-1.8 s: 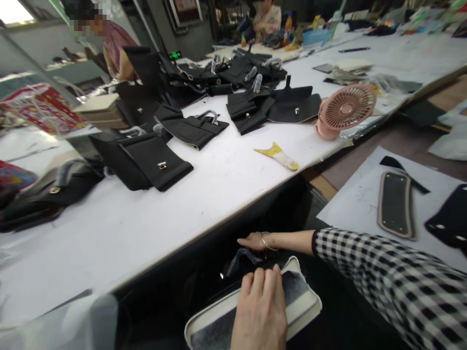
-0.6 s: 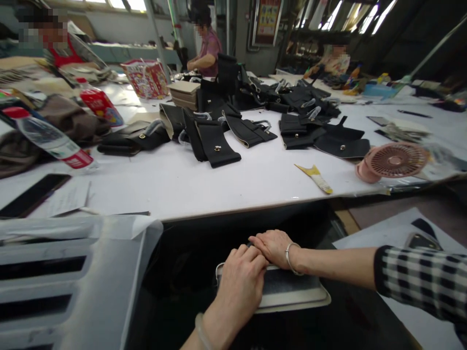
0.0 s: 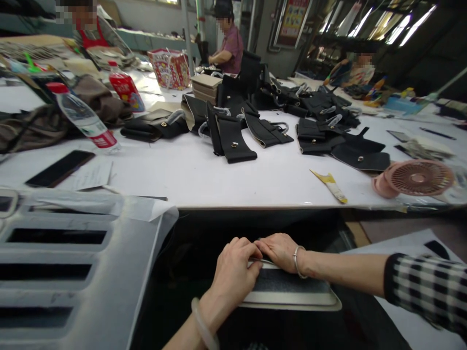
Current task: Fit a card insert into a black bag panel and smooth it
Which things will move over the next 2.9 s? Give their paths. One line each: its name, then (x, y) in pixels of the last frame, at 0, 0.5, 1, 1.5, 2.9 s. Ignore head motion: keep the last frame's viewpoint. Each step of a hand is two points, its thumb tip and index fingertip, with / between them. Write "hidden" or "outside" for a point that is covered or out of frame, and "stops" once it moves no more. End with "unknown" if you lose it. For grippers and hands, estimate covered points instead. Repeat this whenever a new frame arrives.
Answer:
left hand: (256, 262)/(260, 263) (246, 263)/(249, 262) (242, 250)/(243, 253) (237, 249)/(235, 247) (250, 255)/(242, 257)
right hand: (256, 242)/(262, 255) (246, 245)/(252, 257) (244, 242)/(257, 263) (241, 250)/(251, 269) (248, 255)/(241, 265)

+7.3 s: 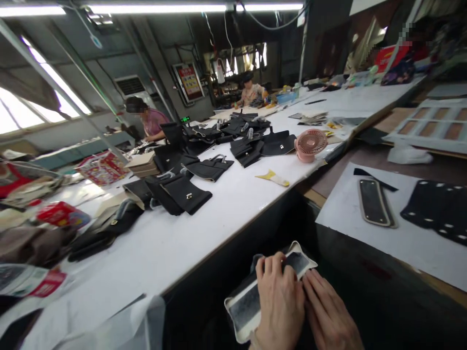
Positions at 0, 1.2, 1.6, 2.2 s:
black bag panel with white-edged grey card insert: (269, 290) hidden (256, 285) (266, 288)

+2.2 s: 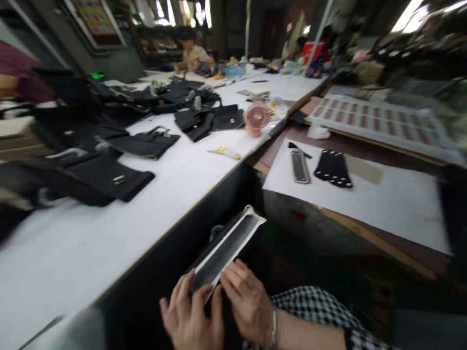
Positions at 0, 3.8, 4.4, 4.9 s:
black bag panel with white-edged grey card insert: (223, 253) (239, 237) (246, 225) (237, 236)
yellow scraper tool: (225, 152) (225, 152) (225, 152) (237, 156)
left hand: (212, 294)/(209, 295) (266, 197)/(267, 229) (266, 203)/(262, 228) (255, 224)/(263, 224)

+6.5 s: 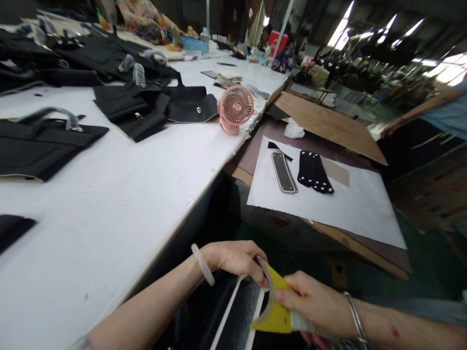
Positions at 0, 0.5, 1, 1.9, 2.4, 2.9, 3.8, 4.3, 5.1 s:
black bag panel with white-edged grey card insert: (237, 316) (245, 286) outside (239, 346) (244, 328) (239, 341) (241, 334) (242, 337) (239, 344)
yellow scraper tool: (281, 306) (273, 331) outside (236, 249) (221, 249) (226, 252) (250, 243) (252, 246) (254, 250)
left hand: (267, 292)/(264, 282) (278, 266)/(272, 270) (242, 286)/(235, 265) (245, 275)/(252, 284) (246, 274)/(246, 260) (246, 274)/(249, 273) (239, 274)/(226, 243) (240, 276)/(244, 276) (239, 275)/(243, 277)

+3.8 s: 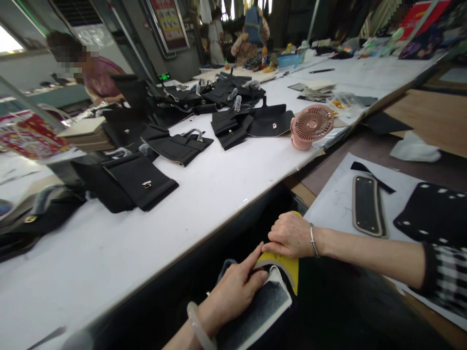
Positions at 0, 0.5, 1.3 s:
yellow scraper tool: (285, 255) (287, 258) (288, 264)
left hand: (266, 272)/(264, 244) (266, 273)/(271, 277) (266, 272)/(270, 278)

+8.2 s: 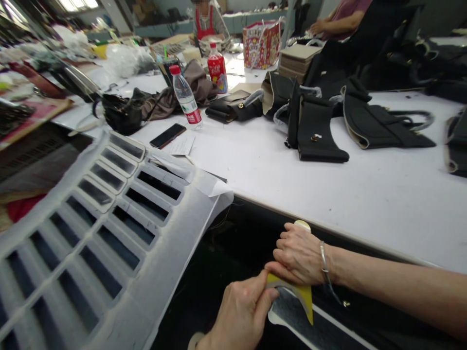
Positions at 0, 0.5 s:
black bag panel with white-edged grey card insert: (317, 326) outside
yellow scraper tool: (296, 277) (314, 298)
left hand: (275, 288)/(278, 298) (272, 267)/(288, 277)
right hand: (266, 263)/(286, 262) (288, 273)/(310, 287)

